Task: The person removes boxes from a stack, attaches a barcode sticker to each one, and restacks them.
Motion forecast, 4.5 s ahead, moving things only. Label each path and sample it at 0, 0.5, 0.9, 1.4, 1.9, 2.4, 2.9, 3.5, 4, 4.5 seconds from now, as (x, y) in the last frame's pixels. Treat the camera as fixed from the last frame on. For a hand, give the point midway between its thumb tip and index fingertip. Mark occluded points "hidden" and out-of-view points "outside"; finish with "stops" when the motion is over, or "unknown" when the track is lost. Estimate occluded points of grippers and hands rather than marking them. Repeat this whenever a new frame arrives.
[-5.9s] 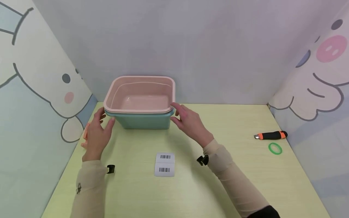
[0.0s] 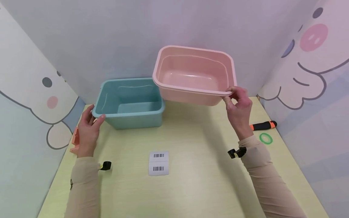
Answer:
pink plastic tub: (195, 76) (205, 80) (207, 87) (207, 93) (207, 98) (206, 101) (203, 103) stops
left hand: (95, 110) (95, 109) (95, 110) (95, 110) (95, 110) (95, 110) (95, 110) (95, 110) (95, 109) (91, 116)
right hand: (226, 92) (236, 97) (238, 102) (238, 107) (237, 111) (236, 113) (231, 116) (231, 115) (232, 114) (236, 123)

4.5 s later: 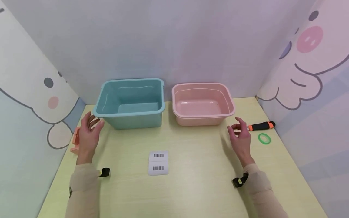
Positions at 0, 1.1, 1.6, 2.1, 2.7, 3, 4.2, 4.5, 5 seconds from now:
barcode label backing sheet: (158, 163) (158, 163) (158, 163) (158, 163) (158, 163) (159, 163) (163, 150) (163, 149) (163, 147)
white barcode sticker: (158, 156) (158, 156) (158, 156) (158, 156) (158, 155) (159, 156) (164, 144) (164, 143) (164, 140)
left hand: (92, 116) (130, 148) (142, 157) (146, 162) (149, 165) (149, 166) (154, 156) (154, 155) (153, 153)
right hand: (234, 123) (190, 148) (179, 156) (172, 161) (167, 165) (168, 166) (172, 155) (172, 153) (172, 151)

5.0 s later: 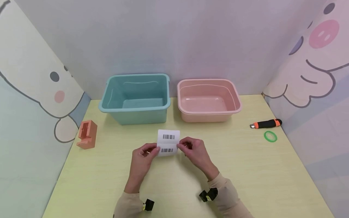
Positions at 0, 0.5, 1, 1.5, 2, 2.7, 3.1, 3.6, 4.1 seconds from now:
barcode label backing sheet: (168, 144) (168, 144) (167, 145) (168, 146) (168, 147) (168, 150) stops
left hand: (158, 149) (157, 148) (157, 149) (158, 149) (163, 150) (164, 150) stops
right hand: (178, 148) (177, 149) (177, 147) (170, 148) (165, 149) (165, 151) (165, 151) (167, 150) (169, 150)

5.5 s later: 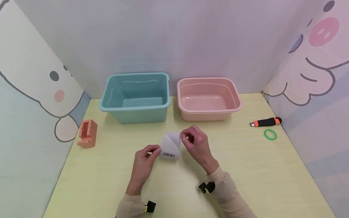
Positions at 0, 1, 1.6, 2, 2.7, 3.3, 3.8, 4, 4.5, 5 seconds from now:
white barcode sticker: (174, 139) (184, 133) (187, 130) (187, 130) (186, 131) (186, 131) (185, 132) (184, 132) (179, 135) (177, 136)
left hand: (160, 151) (159, 151) (159, 151) (160, 153) (159, 154) (157, 152) (160, 147) (164, 145) (176, 140) (178, 139)
right hand: (182, 136) (194, 130) (196, 128) (196, 128) (195, 128) (195, 129) (193, 128) (193, 129) (187, 134) (183, 138)

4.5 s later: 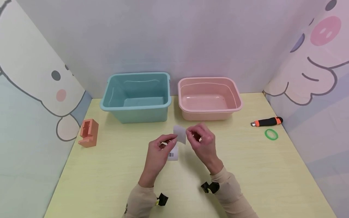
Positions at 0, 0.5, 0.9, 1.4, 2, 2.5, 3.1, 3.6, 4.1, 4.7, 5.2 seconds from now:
white barcode sticker: (180, 134) (178, 135) (179, 132) (183, 131) (182, 131) (178, 131) (173, 133) (171, 134) (159, 128) (146, 122) (141, 118)
left hand: (176, 140) (178, 139) (177, 139) (176, 139) (174, 140) (170, 139) (163, 141) (161, 141) (150, 134) (137, 127) (134, 124)
right hand: (188, 133) (184, 137) (181, 140) (178, 142) (175, 144) (179, 141) (184, 135) (183, 136) (170, 132) (155, 125) (148, 122)

